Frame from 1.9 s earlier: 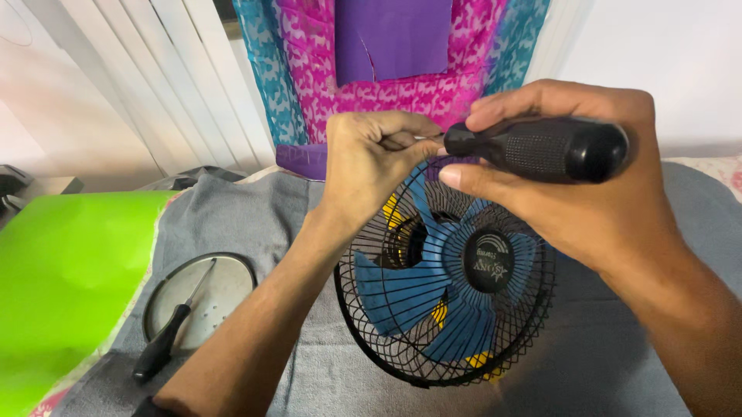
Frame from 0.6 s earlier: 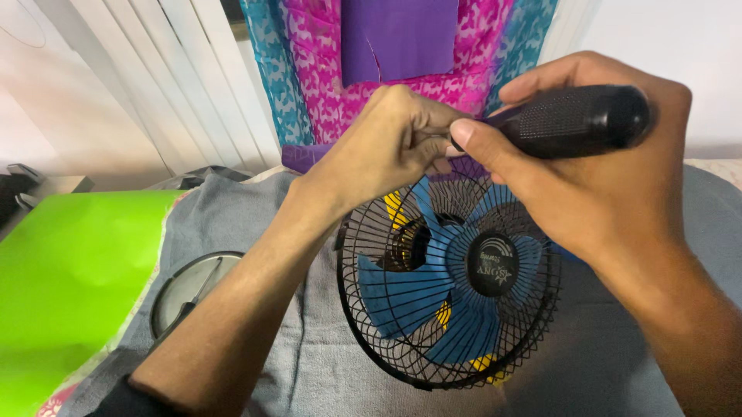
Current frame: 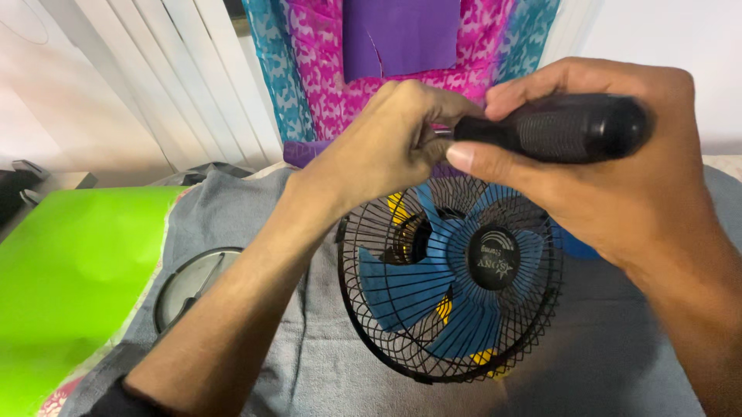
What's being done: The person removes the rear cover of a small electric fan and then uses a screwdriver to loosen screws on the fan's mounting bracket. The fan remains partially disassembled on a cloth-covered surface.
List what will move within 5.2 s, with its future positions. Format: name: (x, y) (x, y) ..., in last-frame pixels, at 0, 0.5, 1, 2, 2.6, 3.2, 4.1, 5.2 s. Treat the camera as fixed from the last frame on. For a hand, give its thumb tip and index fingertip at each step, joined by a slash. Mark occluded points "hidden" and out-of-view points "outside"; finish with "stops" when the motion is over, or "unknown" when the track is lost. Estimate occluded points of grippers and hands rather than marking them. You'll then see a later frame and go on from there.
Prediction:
large black-handled screwdriver: (533, 130) (530, 129) (524, 131) (515, 173) (500, 182) (510, 176) (523, 160) (510, 158)
left hand: (445, 142)/(477, 115) (455, 141)/(464, 116) (454, 137)/(470, 122) (450, 158)/(469, 135) (460, 157)/(462, 136) (445, 159)/(464, 135) (453, 140)/(470, 124) (441, 139)/(450, 128)
right hand: (472, 149)/(492, 117) (490, 156)/(493, 111) (466, 146)/(494, 106) (460, 181)/(482, 139) (478, 188)/(482, 157) (462, 178)/(483, 144) (470, 159)/(480, 133) (469, 175)/(475, 152)

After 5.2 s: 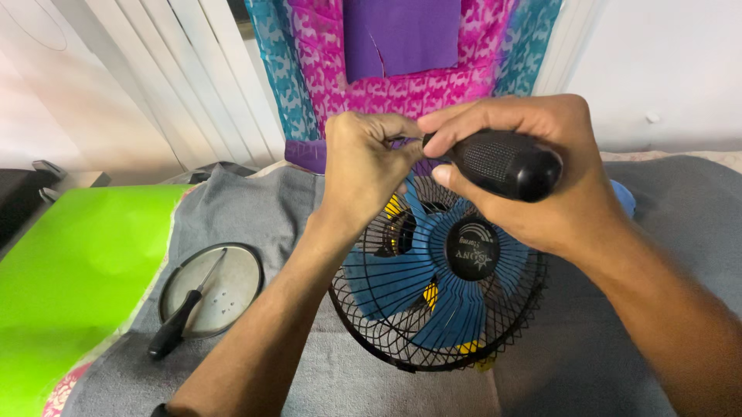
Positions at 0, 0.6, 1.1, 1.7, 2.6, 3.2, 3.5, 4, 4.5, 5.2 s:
large black-handled screwdriver: (481, 158) (509, 126) (501, 141) (492, 159) (509, 131) (509, 143) (508, 132) (511, 138) (502, 146) (547, 109)
left hand: (420, 139)/(429, 128) (434, 132)/(445, 118) (423, 143)/(427, 132) (431, 138)/(438, 123) (436, 140)/(440, 127) (437, 136)/(443, 127) (440, 146)/(452, 136) (436, 130)/(443, 119) (426, 138)/(432, 149) (434, 141)/(418, 78)
right hand: (436, 174)/(441, 151) (459, 140)/(463, 112) (441, 145)/(462, 123) (430, 170)/(445, 131) (446, 137)/(468, 115) (449, 151)/(458, 121) (455, 143)/(460, 120) (457, 144)/(464, 120) (439, 171)/(440, 151) (476, 106)/(500, 93)

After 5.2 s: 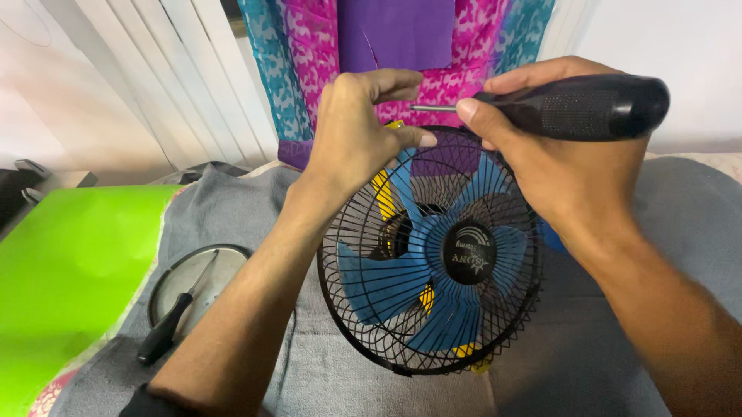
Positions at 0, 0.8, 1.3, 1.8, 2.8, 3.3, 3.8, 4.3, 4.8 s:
large black-handled screwdriver: (541, 110) (530, 138) (529, 78) (515, 113) (508, 154) (479, 133) (509, 116) (515, 135) (507, 144)
left hand: (429, 141)/(413, 78) (382, 128)/(387, 119) (426, 123)/(443, 88) (431, 128)/(451, 116) (418, 144)/(438, 124) (418, 137)/(431, 116) (435, 129)/(440, 124) (434, 134)/(443, 123) (435, 129)/(446, 116)
right hand: (472, 107)/(495, 93) (462, 124)/(480, 113) (467, 97)/(485, 68) (457, 123)/(469, 100) (470, 169)/(449, 169) (435, 151)/(443, 124) (458, 134)/(467, 106) (447, 136)/(469, 114) (444, 151)/(454, 120)

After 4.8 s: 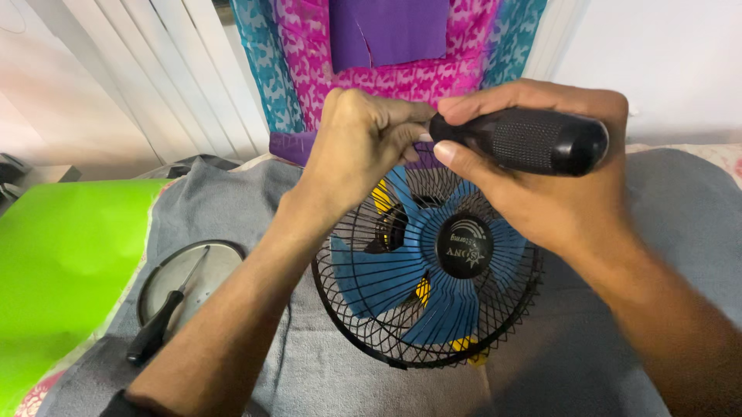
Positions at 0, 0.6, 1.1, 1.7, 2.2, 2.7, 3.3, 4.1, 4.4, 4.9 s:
left hand: (429, 123)/(441, 109) (427, 141)/(438, 141) (421, 133)/(433, 112) (429, 130)/(421, 141) (422, 131)/(428, 117) (416, 124)/(409, 151) (422, 129)/(437, 133) (424, 125)/(434, 106) (426, 138)/(430, 145) (420, 128)/(426, 131)
right hand: (439, 145)/(450, 113) (445, 152)/(450, 132) (430, 134)/(443, 111) (441, 150)/(447, 138) (430, 132)/(449, 120) (422, 150)/(430, 138) (427, 145)/(433, 130) (424, 125)/(448, 109) (448, 176)/(445, 152) (425, 123)/(441, 115)

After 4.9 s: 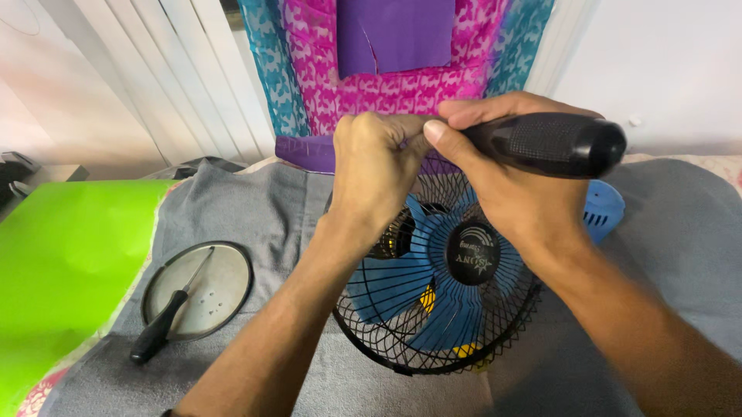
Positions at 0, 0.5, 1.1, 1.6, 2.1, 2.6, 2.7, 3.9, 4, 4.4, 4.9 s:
large black-handled screwdriver: (519, 141) (513, 145) (522, 141) (518, 137) (515, 152) (525, 135) (514, 149) (527, 97) (527, 97) (529, 133) (512, 129)
left hand: (429, 130)/(435, 134) (434, 136)/(442, 143) (427, 134)/(432, 133) (427, 126)/(428, 145) (418, 141)/(425, 127) (436, 132)/(442, 141) (431, 128)/(434, 140) (450, 118)/(451, 120) (445, 120)/(452, 117) (434, 128)/(449, 116) (442, 131)/(449, 137)
right hand: (436, 126)/(452, 118) (439, 165)/(447, 151) (433, 130)/(451, 119) (437, 157)/(445, 139) (430, 142)/(449, 125) (442, 153)/(449, 139) (432, 146)/(444, 133) (448, 109)/(476, 83) (460, 106)/(488, 81) (455, 121)/(483, 105) (436, 156)/(443, 131)

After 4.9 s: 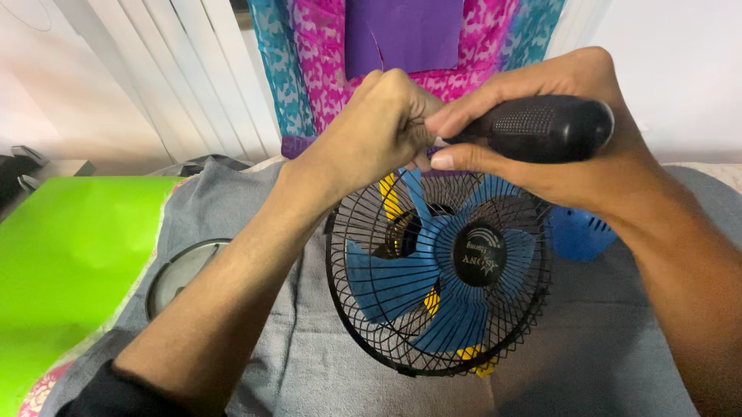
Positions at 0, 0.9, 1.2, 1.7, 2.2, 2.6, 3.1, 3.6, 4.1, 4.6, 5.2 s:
large black-handled screwdriver: (517, 127) (604, 93) (561, 56) (484, 124) (485, 123) (484, 122) (486, 124) (558, 62) (591, 66) (555, 112) (537, 147)
left hand: (447, 129)/(453, 134) (399, 106)/(388, 80) (394, 120)/(404, 104) (408, 128)/(405, 120) (406, 125)/(402, 121) (403, 131)/(394, 128) (401, 136)/(397, 128) (488, 144)/(478, 90) (463, 109)/(479, 83) (445, 128)/(466, 100) (437, 138)/(452, 114)
right hand: (441, 153)/(449, 129) (522, 70)/(538, 68) (507, 40)/(517, 55) (446, 137)/(456, 138) (452, 140)/(455, 139) (449, 139)/(454, 139) (446, 141)/(453, 138) (540, 15)/(527, 25) (529, 65)/(535, 67) (481, 112)/(496, 96) (475, 152)/(479, 129)

